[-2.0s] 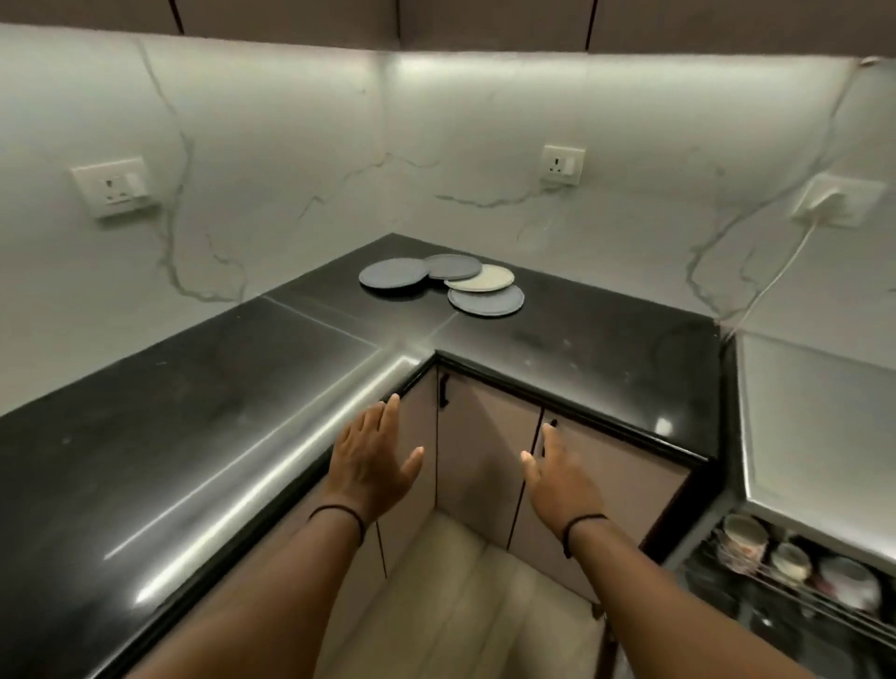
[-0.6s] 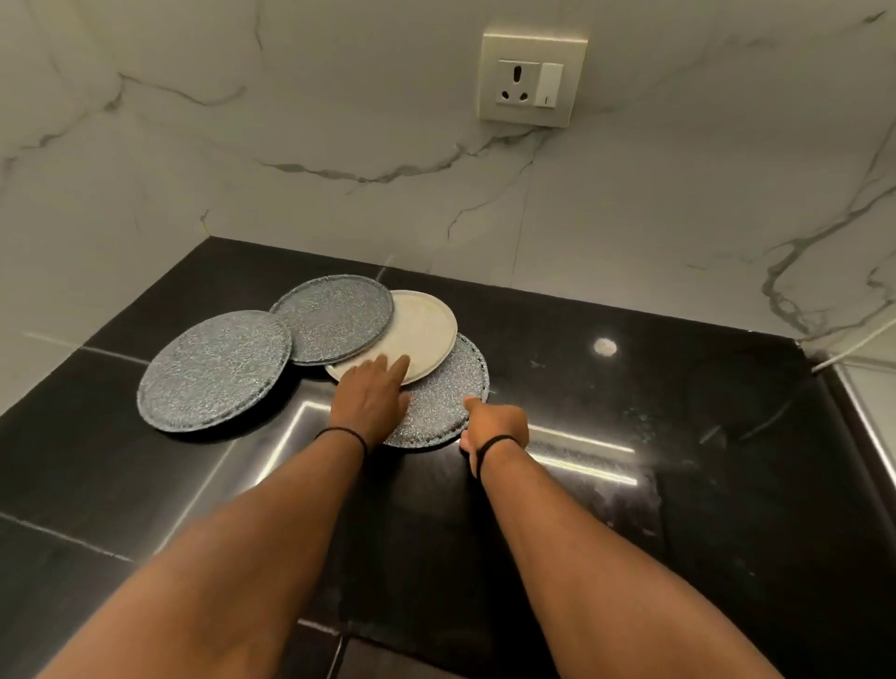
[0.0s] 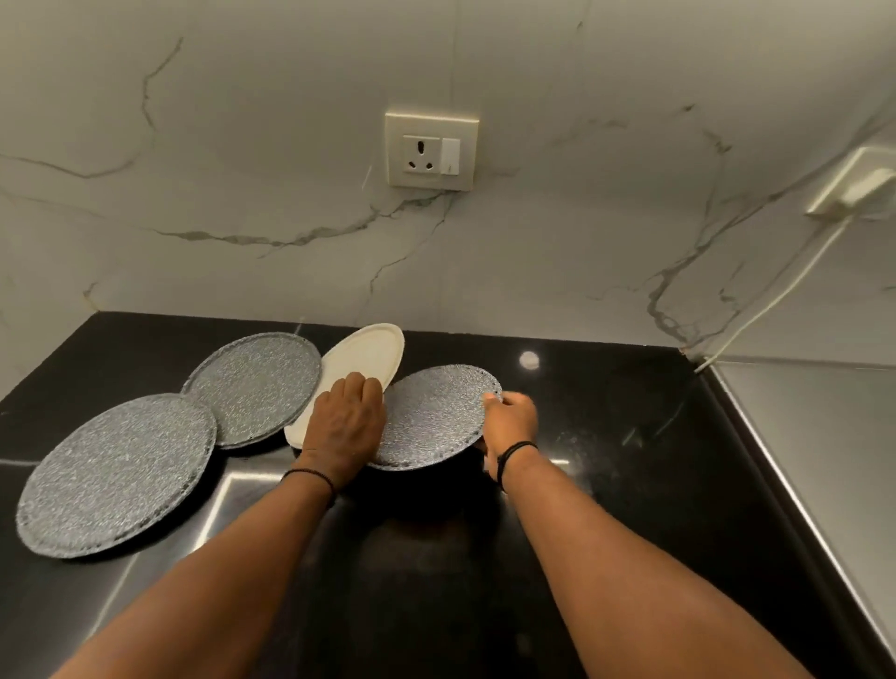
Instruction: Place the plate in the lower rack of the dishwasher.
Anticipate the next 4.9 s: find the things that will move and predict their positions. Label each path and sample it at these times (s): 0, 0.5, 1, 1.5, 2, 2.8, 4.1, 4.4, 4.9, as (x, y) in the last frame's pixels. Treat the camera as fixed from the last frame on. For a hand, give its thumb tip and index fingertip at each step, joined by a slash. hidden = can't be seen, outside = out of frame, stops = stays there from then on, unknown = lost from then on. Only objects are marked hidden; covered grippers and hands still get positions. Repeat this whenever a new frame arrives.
white plate: (350, 378) (539, 377) outside outside outside outside outside outside outside
blue-grey speckled plate: (431, 416) (666, 459) outside hidden hidden outside outside outside outside
left hand: (374, 398)/(369, 401) (538, 383)/(517, 387) outside outside outside outside outside outside outside
right hand: (488, 395)/(489, 394) (661, 453)/(654, 434) outside unknown

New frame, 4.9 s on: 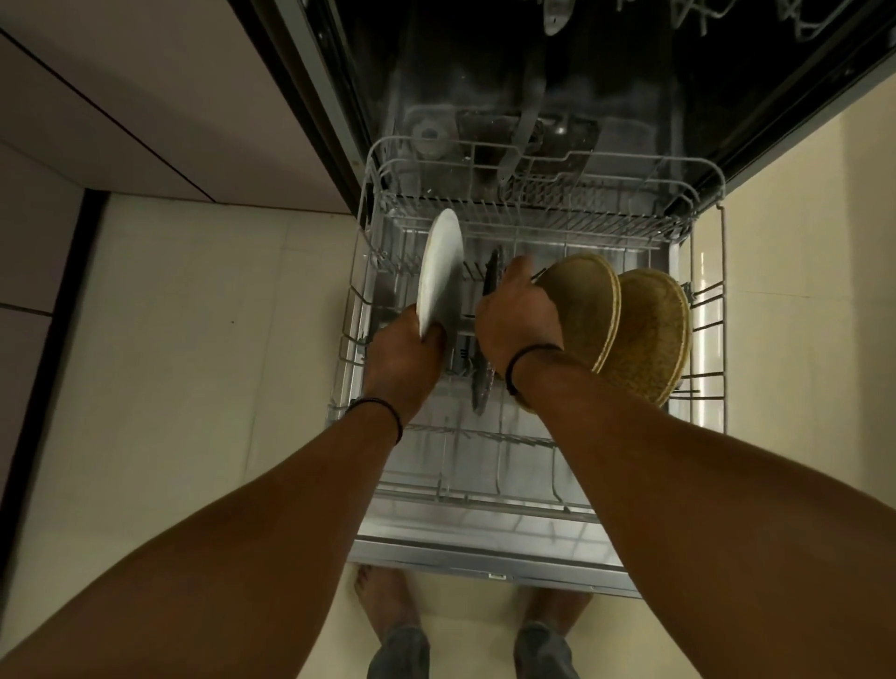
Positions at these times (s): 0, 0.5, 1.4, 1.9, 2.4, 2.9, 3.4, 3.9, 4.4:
white plate: (441, 284) (433, 286) (419, 290) stops
blue-grey speckled plate: (486, 329) (499, 313) (463, 300) (473, 302) stops
left hand: (435, 318)/(433, 319) (426, 302)/(409, 303) (394, 302)/(411, 317) (410, 306)/(375, 291) (511, 431)/(372, 317) unknown
right hand: (493, 287)/(509, 268) (504, 270)/(516, 250) (437, 234)/(463, 241) (501, 276)/(522, 277) (841, 293)/(786, 296) unknown

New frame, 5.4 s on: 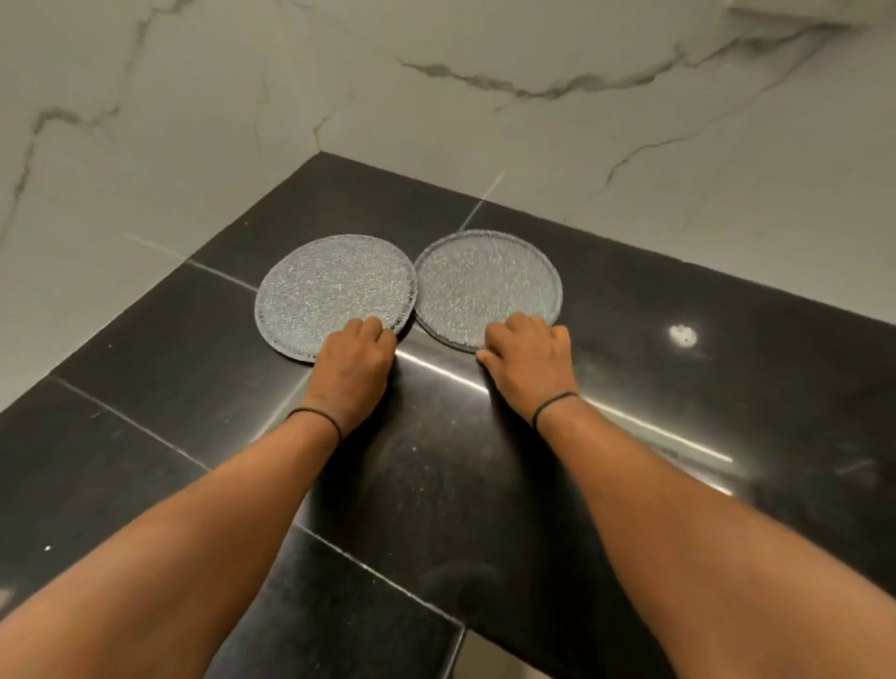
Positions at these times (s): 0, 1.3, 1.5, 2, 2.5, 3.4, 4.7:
grey speckled plate: (336, 295) (504, 462) (533, 419) outside hidden hidden outside
grey speckled plate: (487, 288) (727, 499) (763, 499) outside hidden hidden outside
left hand: (361, 361)/(374, 360) (505, 487)/(410, 480) (546, 442)/(489, 439) outside unknown
right hand: (485, 349)/(495, 354) outside outside outside unknown

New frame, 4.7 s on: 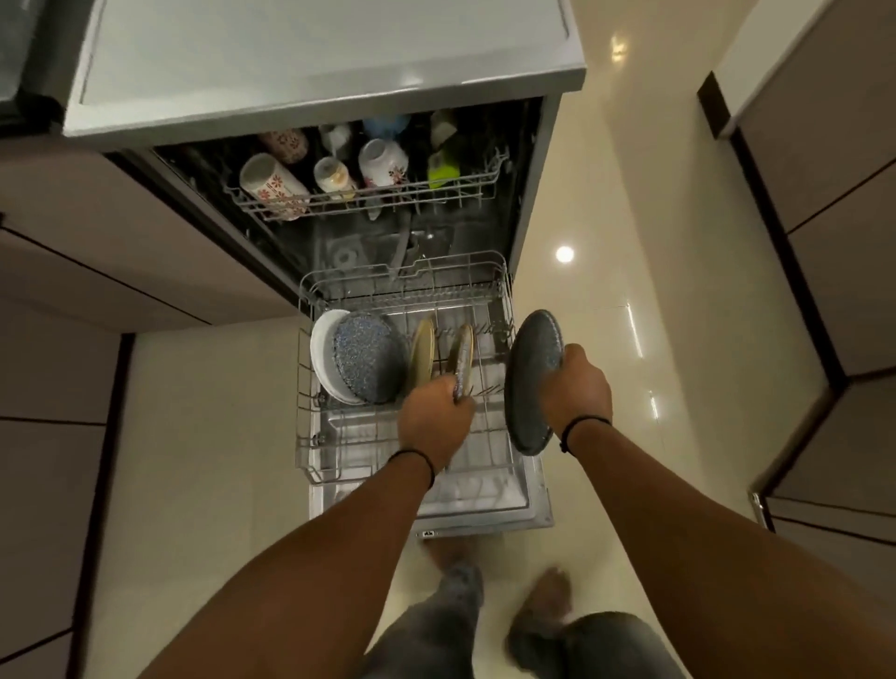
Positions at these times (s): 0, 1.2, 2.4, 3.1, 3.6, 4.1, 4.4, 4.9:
grey speckled plate: (462, 367) (491, 334) (496, 356) (479, 346) (493, 360) (497, 356) (497, 359) (481, 282)
grey speckled plate: (533, 381) (511, 334) (517, 348) (515, 333) (521, 351) (523, 349) (524, 352) (512, 278)
left hand: (463, 394)/(458, 409) (502, 344)/(500, 350) (522, 388)/(502, 382) (481, 376)/(475, 377) (497, 407)/(490, 405) (513, 392)/(503, 390) (511, 403)/(496, 399) (485, 435)/(480, 446)
right hand: (560, 370)/(559, 363) (521, 334)/(520, 327) (529, 354)/(523, 353) (536, 335)/(537, 329) (529, 365)/(534, 368) (533, 360)/(534, 369) (532, 362)/(535, 373) (546, 384)/(546, 401)

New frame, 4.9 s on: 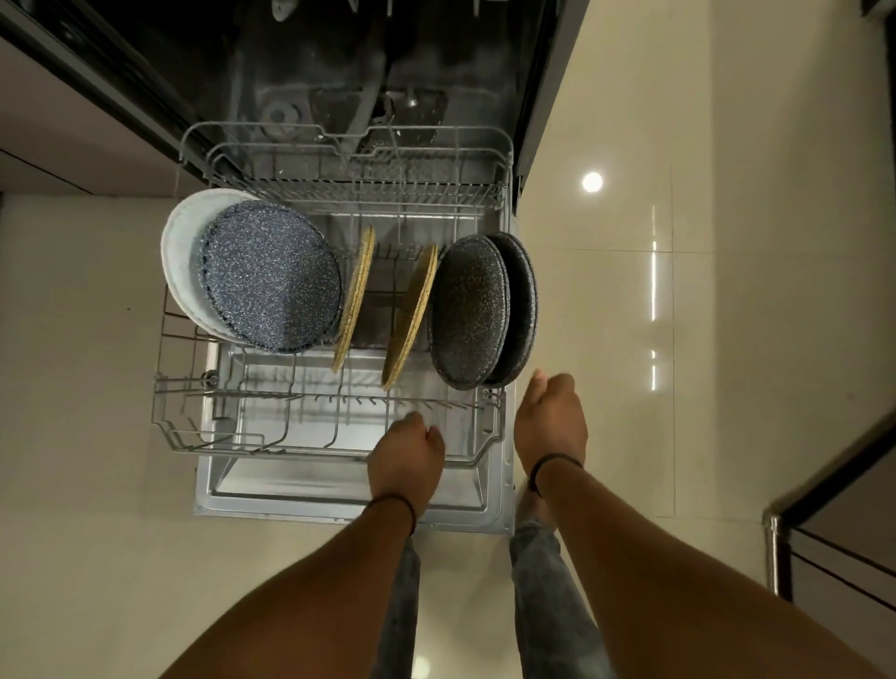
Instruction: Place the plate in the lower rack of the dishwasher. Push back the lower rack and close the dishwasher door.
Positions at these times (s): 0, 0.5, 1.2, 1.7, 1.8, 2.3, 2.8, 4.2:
lower wire dishwasher rack: (339, 297) (348, 295) (356, 181) (352, 185) (347, 176) (363, 91) (367, 66) (388, 117)
steel dishwasher door: (358, 385) (358, 385) (358, 385) (358, 385) (358, 385) (358, 385) (358, 385) (361, 348)
left hand: (433, 423)/(423, 435) (296, 456)/(339, 454) (297, 284)/(334, 299) (320, 301)/(342, 301) (316, 306)/(337, 302) (337, 186)/(345, 173) (361, 153)/(342, 123) (278, 487)/(272, 527)
right hand: (540, 366)/(534, 391) (456, 478)/(449, 482) (454, 345)/(451, 331) (466, 323)/(451, 327) (456, 316)/(444, 320) (455, 216)/(454, 210) (435, 158)/(435, 148) (355, 495)/(369, 474)

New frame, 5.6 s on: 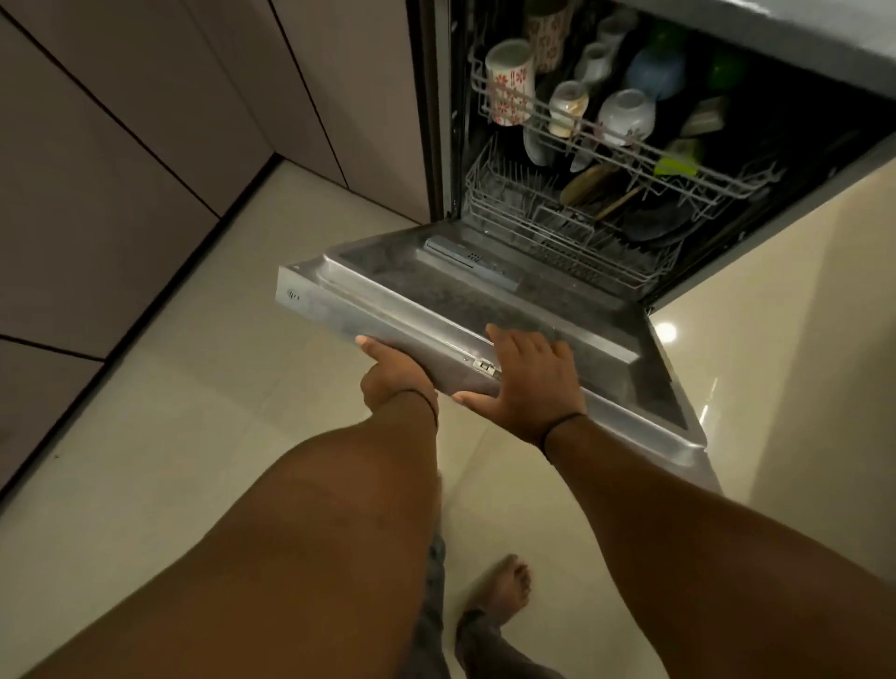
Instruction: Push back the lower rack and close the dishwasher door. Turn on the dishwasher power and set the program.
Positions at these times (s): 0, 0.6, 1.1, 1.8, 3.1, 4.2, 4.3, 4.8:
steel dishwasher door: (511, 336) (601, 179) (653, 69) (687, 41) (626, 9) hidden hidden hidden
left hand: (353, 333)/(394, 369) (461, 129)/(482, 187) (526, 13)/(534, 88) (593, 24)/outside outside unknown
right hand: (458, 394)/(491, 324) (588, 221)/(617, 134) (642, 101)/outside (678, 90)/(727, 2) outside unknown

